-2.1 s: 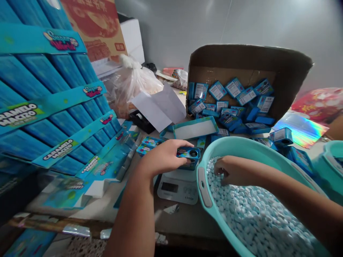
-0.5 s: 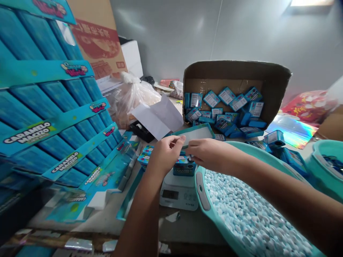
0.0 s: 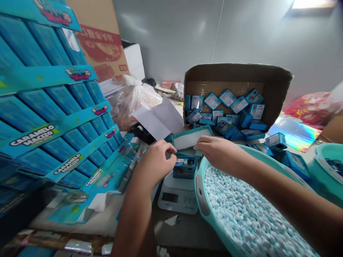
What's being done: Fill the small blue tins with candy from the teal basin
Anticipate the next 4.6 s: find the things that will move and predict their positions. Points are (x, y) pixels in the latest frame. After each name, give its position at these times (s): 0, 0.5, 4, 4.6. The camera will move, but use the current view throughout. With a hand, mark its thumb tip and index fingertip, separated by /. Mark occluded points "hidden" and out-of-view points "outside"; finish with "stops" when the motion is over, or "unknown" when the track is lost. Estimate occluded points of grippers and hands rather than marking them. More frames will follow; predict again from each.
left hand: (174, 154)/(177, 155) (184, 159)/(185, 162) (189, 162)/(196, 166) (195, 162)/(196, 162)

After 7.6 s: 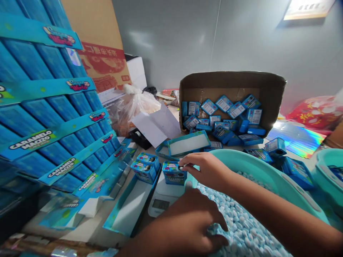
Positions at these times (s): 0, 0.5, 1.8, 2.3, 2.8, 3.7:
left hand: (228, 249)/(230, 234) (229, 249)/(228, 244) (216, 238)/(214, 237) (217, 239)/(213, 234) (219, 238)/(211, 228) (211, 228)/(203, 221)
right hand: (184, 167)/(178, 169) (212, 162)/(203, 163) unknown

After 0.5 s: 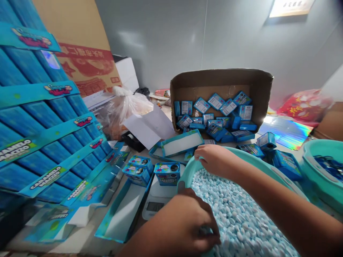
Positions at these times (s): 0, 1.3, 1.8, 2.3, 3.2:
left hand: (220, 246)/(220, 242) (209, 236)/(208, 235) (211, 237)/(207, 232) (212, 236)/(206, 226) (206, 226)/(198, 220)

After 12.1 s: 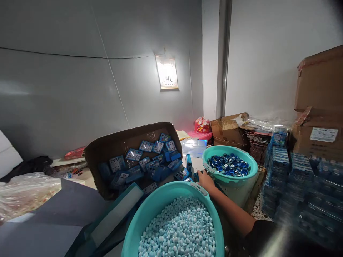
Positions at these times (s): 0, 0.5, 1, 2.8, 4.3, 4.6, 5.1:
small blue candy tin: (196, 176) (209, 183) outside (146, 210) (139, 224) (142, 220) (146, 224)
handful of blue and white candies: hidden hidden hidden hidden (150, 195) (155, 190) (152, 197)
right hand: (197, 183)/(197, 174) (207, 182)/(208, 178) outside/(190, 235) outside/(145, 249) (143, 196)/(148, 191) (148, 183)/(151, 183) (146, 188)/(149, 188)

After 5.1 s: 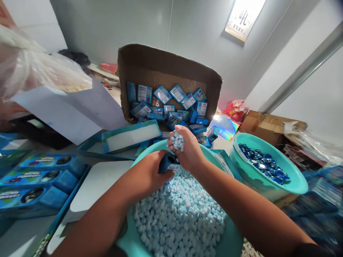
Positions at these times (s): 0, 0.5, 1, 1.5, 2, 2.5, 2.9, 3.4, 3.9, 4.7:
small blue candy tin: (168, 163) (170, 165) (167, 165) (167, 165) (167, 165) (167, 165) (166, 165) (167, 167) (168, 169) (162, 161)
handful of blue and white candies: (177, 141) (179, 144) (176, 150) (175, 149) (178, 148) (176, 150) (176, 152) (176, 152) (175, 160) hidden
left hand: (174, 171)/(174, 159) (173, 173)/(175, 157) (173, 170)/(174, 151) (175, 170)/(176, 149) (175, 171)/(177, 151) (174, 171)/(177, 155) (175, 171)/(177, 154) (174, 172)/(176, 144) (174, 172)/(174, 154) (172, 163)/(162, 152)
right hand: (176, 126)/(176, 129) (175, 128)/(175, 132) (172, 130)/(174, 133) (175, 130)/(175, 133) (180, 129)/(178, 139) (182, 128)/(179, 141) (184, 126)/(180, 141) (183, 125)/(175, 144) (180, 129)/(171, 145) (168, 145)/(175, 153)

